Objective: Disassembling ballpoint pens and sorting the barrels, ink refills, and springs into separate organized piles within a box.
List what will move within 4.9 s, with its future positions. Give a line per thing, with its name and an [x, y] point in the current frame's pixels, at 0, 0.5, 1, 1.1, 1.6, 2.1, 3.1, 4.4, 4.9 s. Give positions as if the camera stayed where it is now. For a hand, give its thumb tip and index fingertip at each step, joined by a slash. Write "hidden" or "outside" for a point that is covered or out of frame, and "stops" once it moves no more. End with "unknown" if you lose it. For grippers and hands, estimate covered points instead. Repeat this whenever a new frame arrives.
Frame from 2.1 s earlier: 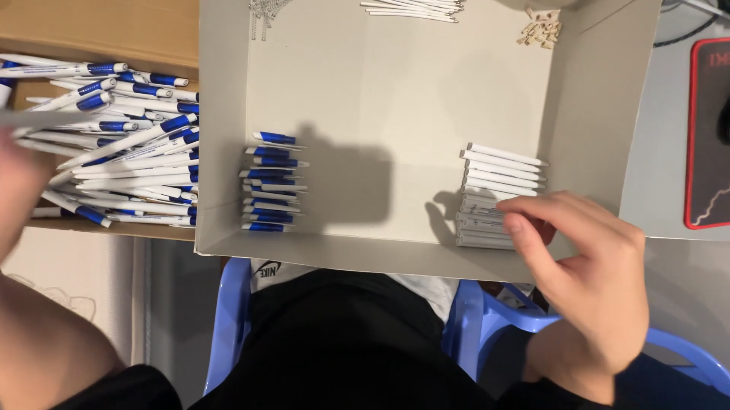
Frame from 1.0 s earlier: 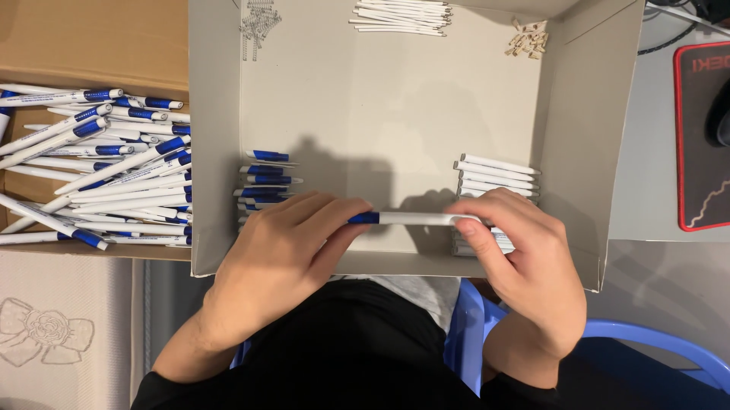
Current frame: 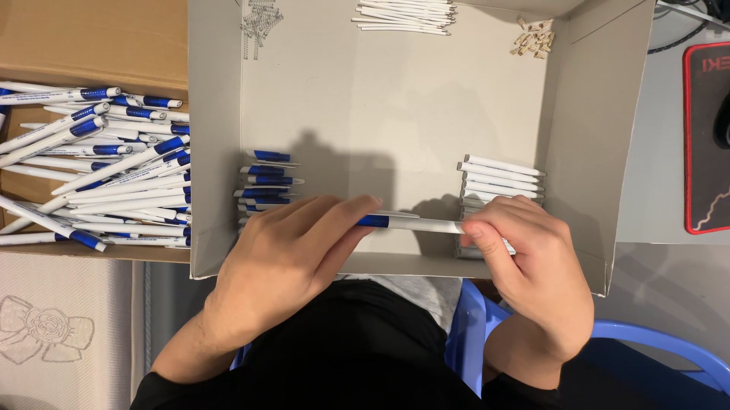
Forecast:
blue pen top with white clip: [370, 221] [376, 232] [380, 232] [380, 232] [371, 222] stops
left hand: [369, 228]/[371, 206] [369, 231]/[358, 234] [366, 234]/[381, 219] [370, 237]/[379, 222] [370, 232]/[374, 208] [365, 230]/[370, 212] [362, 228]/[369, 213] stops
right hand: [474, 222]/[467, 246] [477, 226]/[468, 242] [476, 226]/[468, 246] [477, 229]/[468, 246] [462, 222]/[463, 235] [476, 222]/[458, 228] [465, 226]/[460, 212] [458, 228]/[458, 221] [458, 227]/[457, 216]

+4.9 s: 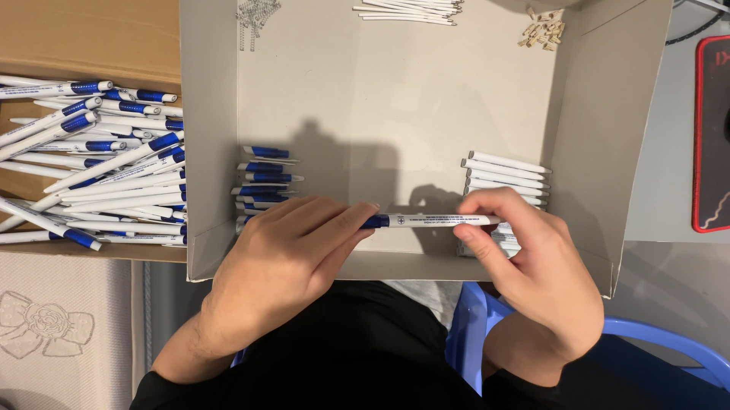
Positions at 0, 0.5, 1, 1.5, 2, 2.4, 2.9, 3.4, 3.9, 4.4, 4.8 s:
white pen barrel: [439, 220] [441, 222] [445, 222] [455, 218] [460, 211] [458, 209] [416, 176] [408, 150] [412, 175] stops
blue pen top with white clip: [374, 221] [375, 222] [378, 222] [373, 218] [348, 231] [315, 224] [267, 200] [283, 204] [343, 235] [358, 238] [358, 236]
left hand: [364, 228]/[369, 215] [365, 230]/[370, 214] [367, 230]/[370, 212] [366, 228]/[369, 205] [328, 231]/[352, 209] [315, 229]/[320, 203] [259, 213]/[247, 195] [268, 216]/[259, 205] [325, 227]/[349, 193] [332, 236]/[374, 205] [338, 228]/[375, 198]
right hand: [464, 227]/[462, 216] [463, 230]/[458, 216] [462, 230]/[456, 216] [472, 225]/[460, 216] [475, 225]/[472, 221] [470, 225]/[465, 217] [432, 186]/[419, 169] [422, 159]/[421, 138] [374, 214]/[325, 239] [372, 240]/[328, 247] [381, 246]/[329, 240]

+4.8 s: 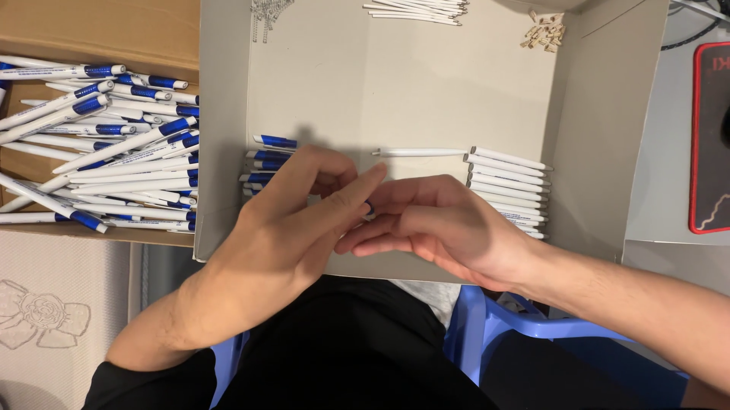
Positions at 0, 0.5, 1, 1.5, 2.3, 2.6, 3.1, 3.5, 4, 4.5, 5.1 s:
white pen barrel: [423, 151] [423, 151] [423, 151] [405, 156] [411, 202] [410, 231] hidden [464, 211] [495, 203] [500, 227] hidden
blue pen top with white clip: [367, 211] [341, 202] [269, 179] hidden hidden hidden hidden hidden hidden hidden hidden
thin white ink refill: hidden hidden hidden hidden hidden hidden [379, 201] [377, 198] [356, 186] [360, 188] [382, 209]
small metal spring: hidden hidden hidden hidden hidden hidden hidden [399, 193] [381, 176] [386, 178] [415, 200]
left hand: [348, 203]/[385, 173] [324, 202]/[333, 188] [243, 183]/[269, 153] [209, 169]/[226, 209] [369, 206]/[379, 169] [370, 214]/[374, 208] [343, 209]/[356, 213] [334, 208]/[336, 217] [311, 203]/[316, 205] [313, 203]/[317, 207] [334, 221]/[337, 223]
right hand: [388, 225]/[337, 219] [389, 210]/[359, 204] [546, 42]/[569, 30] [424, 158]/[433, 130] [442, 188]/[446, 171] [440, 192]/[453, 185] [481, 182]/[487, 159] [522, 184]/[529, 150] [531, 222]/[533, 203] [524, 231]/[543, 229] [503, 227]/[508, 216]

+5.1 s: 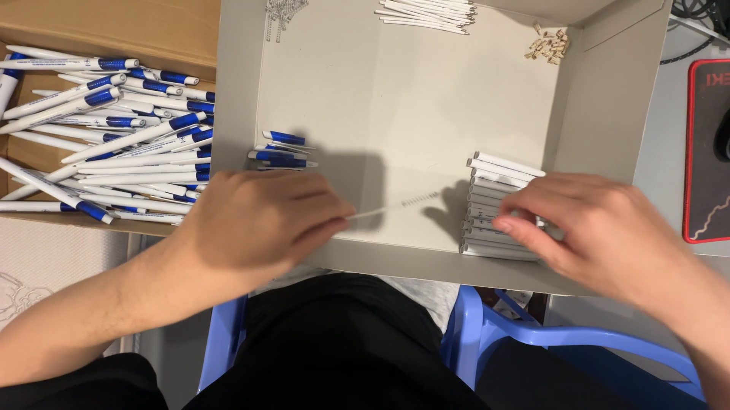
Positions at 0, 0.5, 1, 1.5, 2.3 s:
thin white ink refill: [386, 208] [406, 237] [388, 208] hidden hidden
small metal spring: [417, 200] [438, 240] [458, 220] [461, 235] [474, 208]
left hand: [338, 219]/[341, 222] [362, 230]/[349, 236] [320, 191]/[329, 219] [376, 24]/[354, 59] outside/[434, 35]
right hand: [502, 230]/[507, 220] [455, 231]/[457, 243] [469, 239]/[477, 227] [470, 241]/[485, 241] [494, 211]/[491, 208]

